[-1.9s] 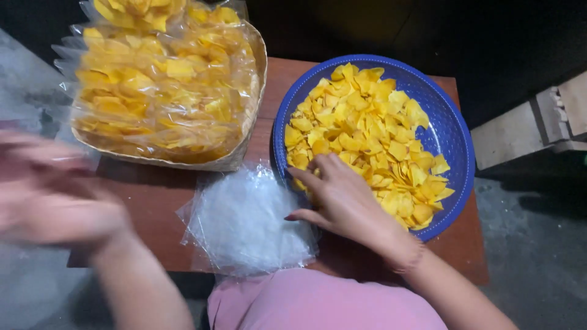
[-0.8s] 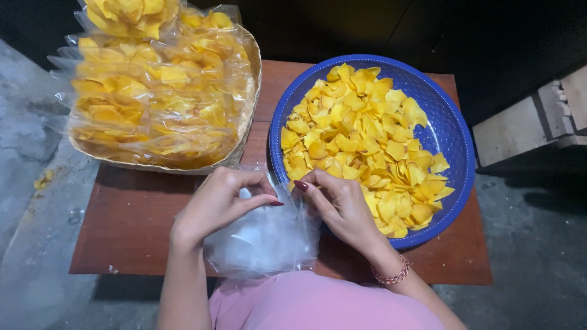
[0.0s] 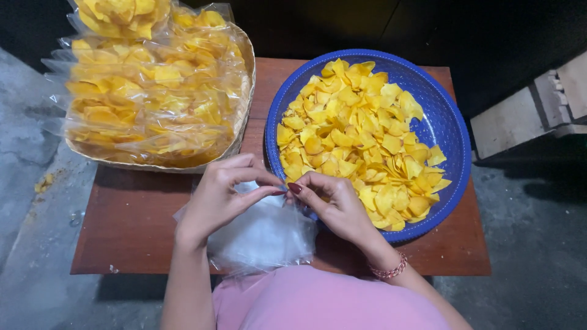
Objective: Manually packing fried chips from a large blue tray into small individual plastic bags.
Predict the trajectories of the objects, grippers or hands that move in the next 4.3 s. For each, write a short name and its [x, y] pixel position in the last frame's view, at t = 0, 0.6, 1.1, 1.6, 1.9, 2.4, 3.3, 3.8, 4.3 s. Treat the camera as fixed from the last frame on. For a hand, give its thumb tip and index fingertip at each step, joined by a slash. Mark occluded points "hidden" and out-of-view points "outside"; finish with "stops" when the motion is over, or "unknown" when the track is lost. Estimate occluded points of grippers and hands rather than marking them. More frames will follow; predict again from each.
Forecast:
clear plastic bag: [263, 223] [262, 220] [265, 222] [267, 227] [270, 228] [268, 228] [265, 233] [304, 254] [333, 197]
left hand: [278, 190]/[283, 178] [267, 172]/[272, 169] [277, 181]/[280, 179] [282, 189]/[283, 187] [283, 191]/[288, 190] [268, 190]/[273, 191] [269, 177]/[278, 187] [264, 167]/[269, 165] [253, 159]/[268, 132]
right hand: [292, 186]/[290, 196] [304, 207]/[300, 197] [297, 197]/[295, 187] [298, 195]/[297, 184] [302, 188]/[298, 192] [303, 186]/[300, 189] [293, 232]/[299, 235] [356, 198]/[354, 189] [378, 157]/[377, 144]

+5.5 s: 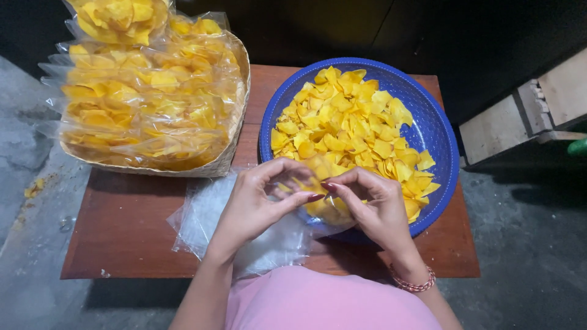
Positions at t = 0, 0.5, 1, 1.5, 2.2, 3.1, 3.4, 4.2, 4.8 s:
clear plastic bag: [310, 204] [311, 212] [309, 211] [323, 184] [333, 184] [319, 183] [264, 173] [238, 171] [237, 169]
left hand: [314, 196]/[312, 175] [310, 191]/[311, 181] [308, 182]/[302, 188] [289, 183]/[286, 154] [296, 172]/[297, 148] [291, 223]/[285, 124] [244, 187]/[238, 106] [205, 177]/[217, 106] [206, 170]/[227, 117]
right hand: [328, 185]/[326, 182] [338, 173]/[332, 167] [329, 188]/[330, 176] [353, 168]/[351, 167] [360, 183]/[328, 178] [391, 181]/[301, 162] [379, 222]/[319, 191] [331, 202]/[330, 139] [367, 144]/[373, 112]

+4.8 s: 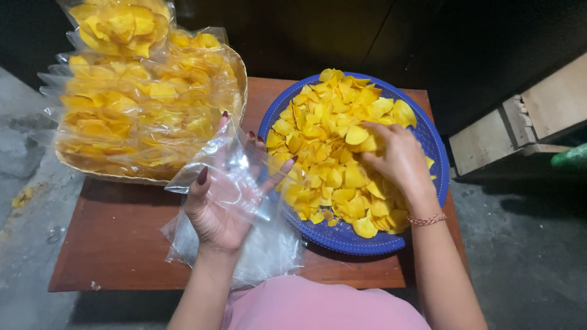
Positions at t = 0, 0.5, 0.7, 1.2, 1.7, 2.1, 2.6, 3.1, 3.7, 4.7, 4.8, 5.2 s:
clear plastic bag: [237, 177] [236, 177] [234, 176] [238, 175] [239, 174] [244, 177] [247, 177] [263, 171] [280, 154] [291, 160] [292, 158] [271, 150]
handful of yellow chips: hidden hidden hidden hidden hidden hidden [361, 126] [366, 121] [353, 152] [291, 158] [289, 158] [262, 150]
left hand: [207, 178]/[227, 126] [206, 173]/[228, 129] [206, 172]/[225, 129] [210, 174]/[228, 125] [211, 175]/[230, 127] [216, 178]/[239, 127] [220, 177]/[241, 129] [229, 165]/[237, 135] [253, 144]/[253, 122] [280, 151]/[299, 129] [273, 149]/[288, 129] [258, 149]/[276, 124]
right hand: [362, 154]/[367, 123] [397, 133]/[392, 111] [413, 157]/[418, 142] [377, 156]/[372, 143] [387, 105]/[382, 91] [360, 101]/[367, 114] [351, 136]/[346, 120] [365, 129]/[358, 119] [353, 153]/[344, 142] [329, 177]/[300, 148] [342, 175]/[307, 149] [336, 175]/[337, 127]

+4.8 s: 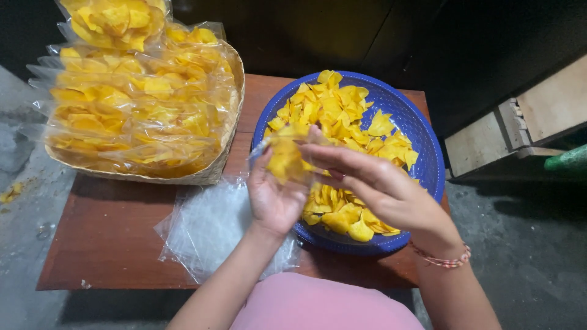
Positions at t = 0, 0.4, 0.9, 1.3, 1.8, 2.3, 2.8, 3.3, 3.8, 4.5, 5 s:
clear plastic bag: [292, 159] [271, 150] [276, 155] [287, 160] [294, 157] [292, 153] [299, 155] [345, 159] [352, 171] [347, 174] [340, 172]
handful of yellow chips: [288, 158] [261, 150] [261, 155] [268, 156] hidden hidden hidden hidden hidden hidden hidden
handful of yellow chips: hidden [340, 158] [355, 149] [307, 160] [294, 149] hidden hidden hidden hidden hidden hidden
left hand: [272, 148]/[288, 128] [257, 148]/[276, 123] [261, 149]/[271, 134] [275, 153]/[289, 133] [269, 152]/[288, 133] [272, 154]/[301, 134] [279, 166]/[292, 123] [319, 179]/[316, 153] [330, 182]/[327, 162] [322, 168]/[326, 166] [322, 168]/[321, 166]
right hand: [343, 177]/[309, 150] [335, 175]/[337, 127] [369, 155]/[361, 146] [323, 170]/[310, 159] [330, 160]/[306, 155] [352, 160]/[330, 136] [331, 183]/[325, 171] [374, 148]/[387, 142] [361, 177]/[362, 170] [351, 164]/[351, 150] [349, 179]/[346, 169]

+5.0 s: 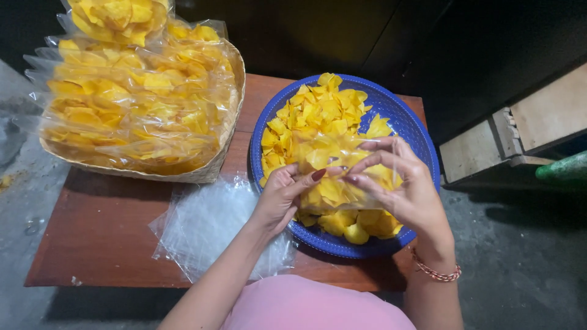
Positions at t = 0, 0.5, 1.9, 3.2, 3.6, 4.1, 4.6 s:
clear plastic bag: [341, 174] [338, 172] [324, 141] [340, 155] [351, 155] [362, 169] [352, 166]
left hand: [324, 169]/[322, 168] [327, 170]/[324, 168] [302, 158]/[311, 148] [318, 170]/[320, 157] [319, 168]/[324, 152] [331, 179]/[328, 171] [327, 182]/[311, 173]
right hand: [351, 182]/[348, 171] [344, 192]/[344, 186] [388, 165]/[378, 142] [347, 163]/[347, 154] [360, 168]/[358, 164] [384, 169]/[375, 171] [376, 191]/[381, 190]

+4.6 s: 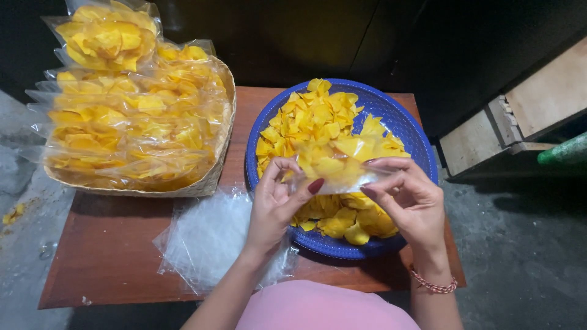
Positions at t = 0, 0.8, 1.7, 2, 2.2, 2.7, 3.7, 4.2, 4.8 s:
clear plastic bag: [341, 167] [330, 184] [204, 134] [50, 33] [90, 58] [92, 63] stops
clear plastic bag: hidden hidden [230, 244] [230, 244] [230, 244] [230, 244] [244, 244] [270, 232] [294, 218]
left hand: [315, 185]/[301, 177] [309, 180]/[292, 179] [172, 149]/[161, 134] [34, 51]/[8, 41] [70, 70]/[52, 59] [18, 57]/outside [256, 212]/[261, 201] [244, 213]/[240, 214] [243, 217]/[239, 222]
right hand: [366, 189]/[370, 188] [340, 225]/[352, 175] [365, 202]/[362, 168] [394, 197]/[386, 174] [402, 196]/[395, 174] [390, 198]/[381, 184] [282, 222]/[272, 219] [289, 206]/[292, 189] [327, 184]/[329, 189]

